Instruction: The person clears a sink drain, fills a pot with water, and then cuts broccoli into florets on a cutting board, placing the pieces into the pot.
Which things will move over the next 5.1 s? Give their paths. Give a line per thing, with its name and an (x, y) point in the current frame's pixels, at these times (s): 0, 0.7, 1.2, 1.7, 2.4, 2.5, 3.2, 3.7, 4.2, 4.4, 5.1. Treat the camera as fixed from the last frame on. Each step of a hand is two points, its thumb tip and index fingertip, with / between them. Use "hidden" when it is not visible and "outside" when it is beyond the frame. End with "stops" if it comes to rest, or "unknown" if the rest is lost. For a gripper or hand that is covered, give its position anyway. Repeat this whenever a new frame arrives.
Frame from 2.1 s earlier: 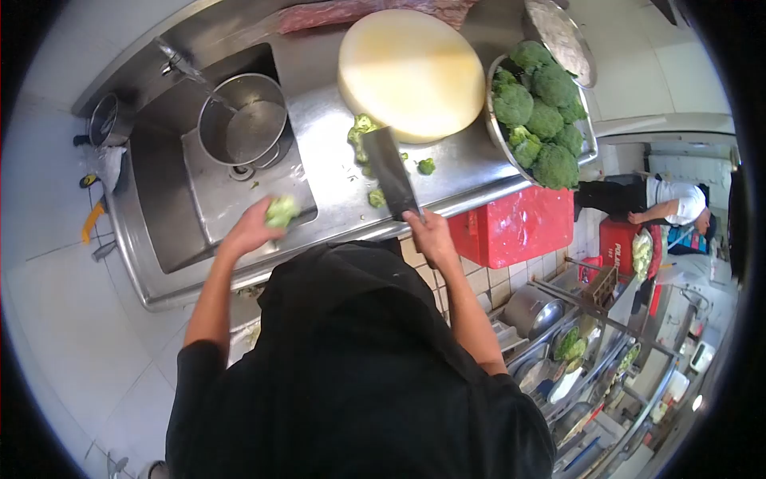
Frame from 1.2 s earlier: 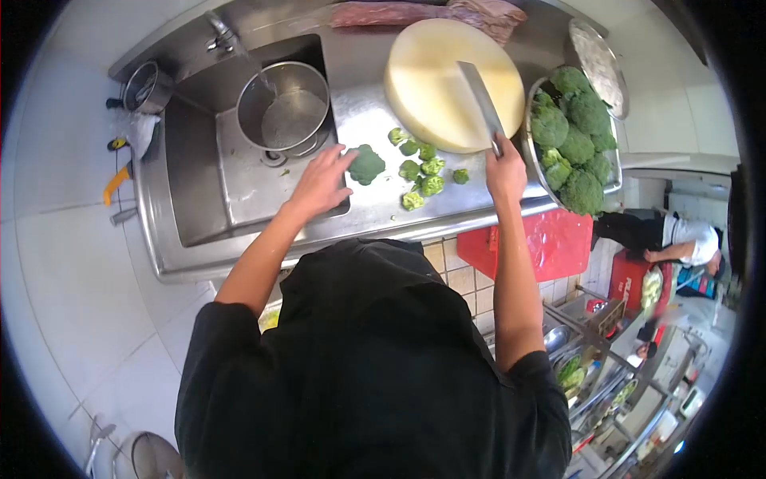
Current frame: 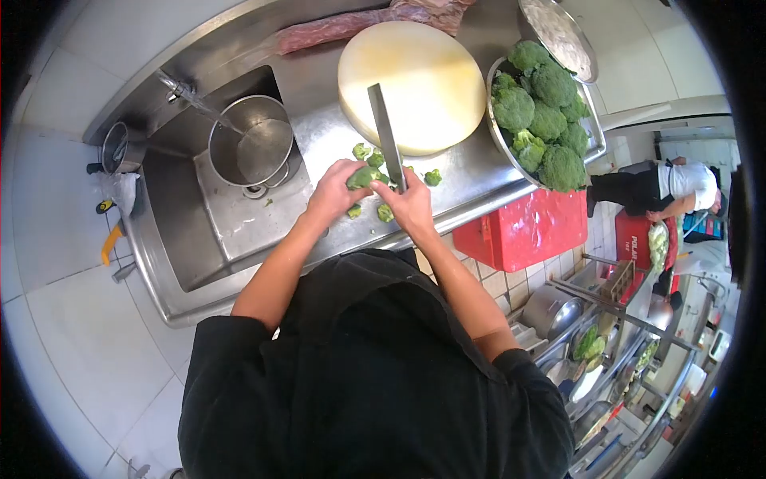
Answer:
cleaver with wooden handle: (385, 132) (416, 143) (424, 148) (413, 136) (414, 137) (411, 139) (414, 143) (463, 146) (461, 137) (449, 106) (444, 101)
small broccoli crown: (363, 178) (372, 145) (383, 113) (386, 112) (387, 121) (385, 122) (383, 120) (308, 118) (245, 121) (240, 151) (240, 151)
bunch of broccoli florets: (379, 189) (379, 189) (379, 189) (379, 189) (379, 189) (379, 189) (379, 189) (379, 189) (379, 189) (379, 189) (405, 179)
left hand: (366, 188)/(362, 163) (372, 146)/(369, 133) (381, 114)/(374, 97) (385, 112)/(372, 99) (376, 118)/(371, 113) (377, 120)/(373, 115) (381, 124)/(372, 107) (407, 109)/(411, 100) (260, 120)/(232, 112) (350, 182)/(343, 139) (413, 198)/(409, 156)
right hand: (376, 187)/(393, 171) (426, 190)/(429, 188) (446, 191)/(453, 196) (442, 175)/(449, 179) (434, 180)/(440, 183) (431, 184)/(436, 183) (432, 173)/(437, 176) (464, 177)/(469, 183) (468, 172)/(476, 175) (466, 148)/(469, 134) (406, 192)/(412, 158)

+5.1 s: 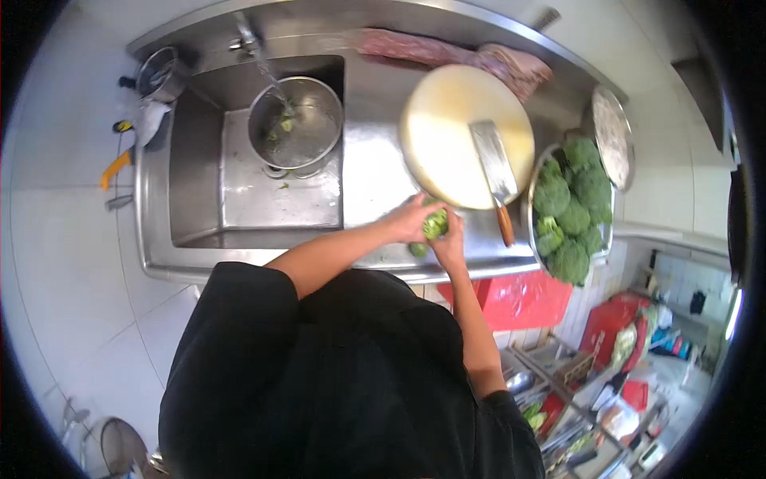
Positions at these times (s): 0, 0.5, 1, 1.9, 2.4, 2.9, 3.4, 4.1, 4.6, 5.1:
cleaver with wooden handle: (493, 165) (493, 165) (493, 165) (493, 165) (493, 165) (493, 165) (493, 165) (495, 165) (541, 242) (522, 270)
steel pot: (294, 123) (294, 123) (294, 123) (294, 123) (294, 138) (294, 148) stops
bunch of broccoli florets: (434, 224) (323, 130) (286, 148) stops
broccoli head: (552, 195) (552, 195) (552, 195) (552, 195) (552, 195) (552, 195) (552, 195) (552, 195) (552, 195) (532, 195)
left hand: (433, 243)/(445, 203) (316, 161)/(305, 106) (381, 253)/(387, 242) (284, 65)/(292, 72) (306, 198)/(309, 181) (297, 106)/(299, 110) (241, 44)/(243, 50) (270, 80)/(273, 80) (534, 208)/(545, 181) (534, 213)/(533, 169)
right hand: (428, 235)/(446, 206) (355, 166)/(372, 112) (416, 262)/(420, 249) (441, 248)/(443, 242) (424, 249)/(427, 243) (426, 250)/(430, 243) (454, 246)/(458, 241) (501, 213)/(504, 208) (515, 286)/(525, 284) (501, 307)/(506, 303)

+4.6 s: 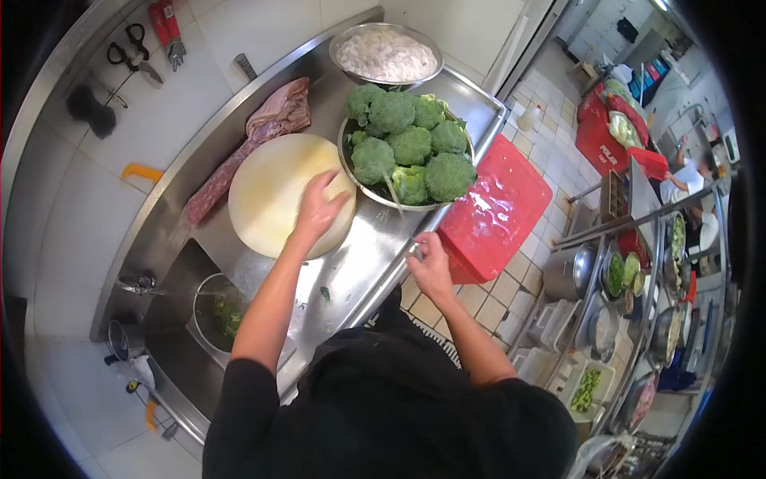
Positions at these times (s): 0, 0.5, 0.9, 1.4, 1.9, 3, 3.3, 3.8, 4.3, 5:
cleaver with wooden handle: (396, 201) (411, 234) (340, 261) (336, 296) (326, 311) (334, 308) (334, 311) (325, 304) (334, 308) (329, 298)
broccoli head: (372, 159) (323, 199) (300, 295) (288, 292) (283, 297) (291, 292) (290, 292) (293, 292) (285, 287) (286, 289)
left hand: (348, 197)/(335, 171) (328, 212)/(303, 186) (304, 313)/(272, 297) (291, 300)/(302, 305) (284, 300)/(298, 309) (299, 301)/(306, 307) (301, 305)/(301, 314) (306, 306)/(303, 311) (298, 306)/(295, 314) (300, 305)/(296, 316)
right hand: (408, 256)/(417, 243) (421, 278)/(425, 270) (363, 292)/(367, 283) (359, 325)/(367, 321) (353, 330)/(362, 326) (358, 324)/(365, 318) (363, 330)/(374, 329) (354, 327)/(362, 322) (362, 329)/(374, 328) (354, 326)/(360, 321)

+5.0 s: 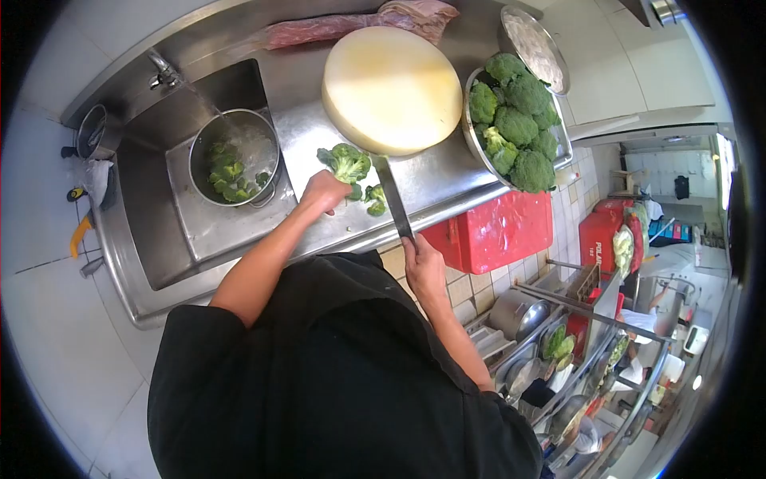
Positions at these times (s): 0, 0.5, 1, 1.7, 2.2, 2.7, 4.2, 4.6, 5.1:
cleaver with wooden handle: (393, 199) (384, 201) (373, 198) (373, 194) (401, 196) (370, 189) (406, 101) (402, 95) (402, 95)
broccoli head: (347, 164) (342, 158) (351, 160) (348, 168) (351, 166) (350, 169) (324, 153) stops
bunch of broccoli florets: (375, 200) (375, 200) (375, 200) (375, 200) (375, 200) (375, 200) (375, 200) (367, 178) (378, 180)
left hand: (350, 189)/(335, 198) (325, 183)/(319, 173) (350, 187)/(339, 186) (337, 193)/(326, 188) (348, 192)/(335, 186) (328, 183)/(329, 171) (242, 300)/(229, 297) (354, 208)/(372, 162) (378, 196)/(381, 171)
right hand: (407, 240)/(409, 239) (400, 240)/(407, 242) (392, 232)/(397, 233) (394, 229)/(399, 226) (408, 235)/(412, 238) (391, 225)/(396, 223) (423, 142)/(428, 127) (398, 188)/(405, 153) (373, 199)/(384, 159)

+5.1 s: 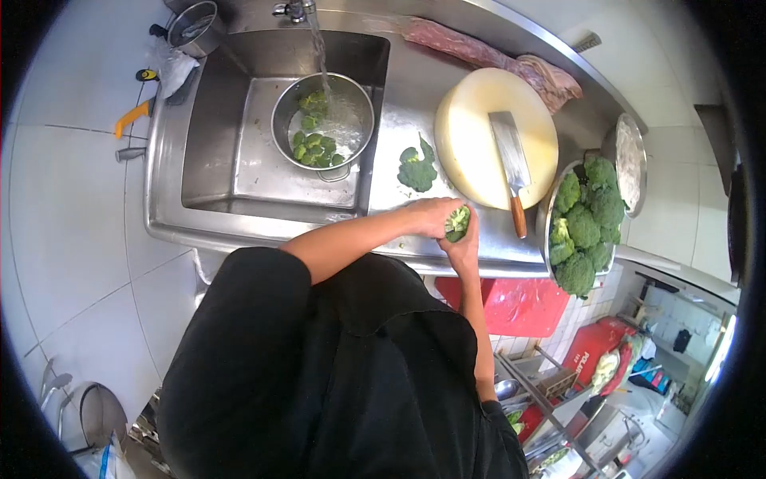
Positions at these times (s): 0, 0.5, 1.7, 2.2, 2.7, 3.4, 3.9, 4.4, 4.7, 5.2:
cleaver with wooden handle: (510, 153) (510, 153) (510, 153) (510, 153) (510, 153) (510, 151) (500, 193) (487, 199) stops
broccoli head: (416, 171) (416, 171) (353, 175) (289, 141) (334, 162) (339, 156) (453, 159) (467, 154) stops
bunch of broccoli florets: (457, 222) (316, 127) stops
left hand: (447, 233)/(459, 211) (326, 144)/(313, 104) (360, 188)/(351, 165) (291, 145)/(291, 135) (341, 178)/(332, 151) (331, 157)/(336, 139) (454, 164)/(452, 141) (473, 156)/(469, 139) (470, 155)/(467, 140) (464, 157)/(461, 140)
right hand: (440, 232)/(468, 202) (377, 168)/(399, 135) (362, 199)/(374, 188) (334, 168)/(352, 144) (348, 180)/(360, 171) (494, 194)/(512, 182) (492, 234)/(500, 231) (483, 244)/(484, 247) (481, 243)/(482, 247) (484, 231)/(484, 236)

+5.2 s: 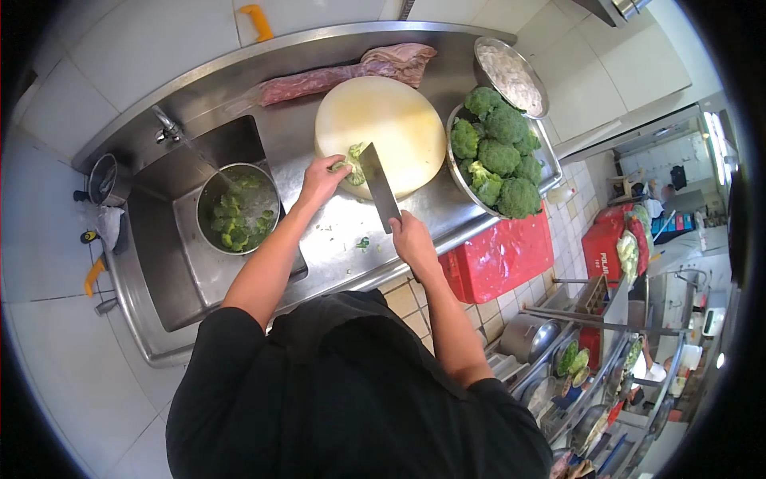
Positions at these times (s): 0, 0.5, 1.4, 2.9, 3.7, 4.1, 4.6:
cleaver with wooden handle: (379, 188) (376, 190) (414, 189) (435, 191) (477, 238) (431, 222) (376, 231)
broccoli head: (506, 125) (506, 125) (506, 125) (506, 125) (511, 130) (333, 226) (335, 218)
left hand: (348, 171)/(340, 160) (351, 175)/(344, 171) (352, 179)/(348, 169) (313, 278)/(306, 260) (509, 152)/(521, 113) (355, 214)/(319, 201) (341, 242)/(330, 234)
right hand: (394, 219)/(400, 223) (391, 230)/(397, 234) (421, 218)/(428, 224) (431, 225)/(433, 227) (465, 272)/(463, 274) (440, 257)/(441, 259) (395, 262)/(404, 264)

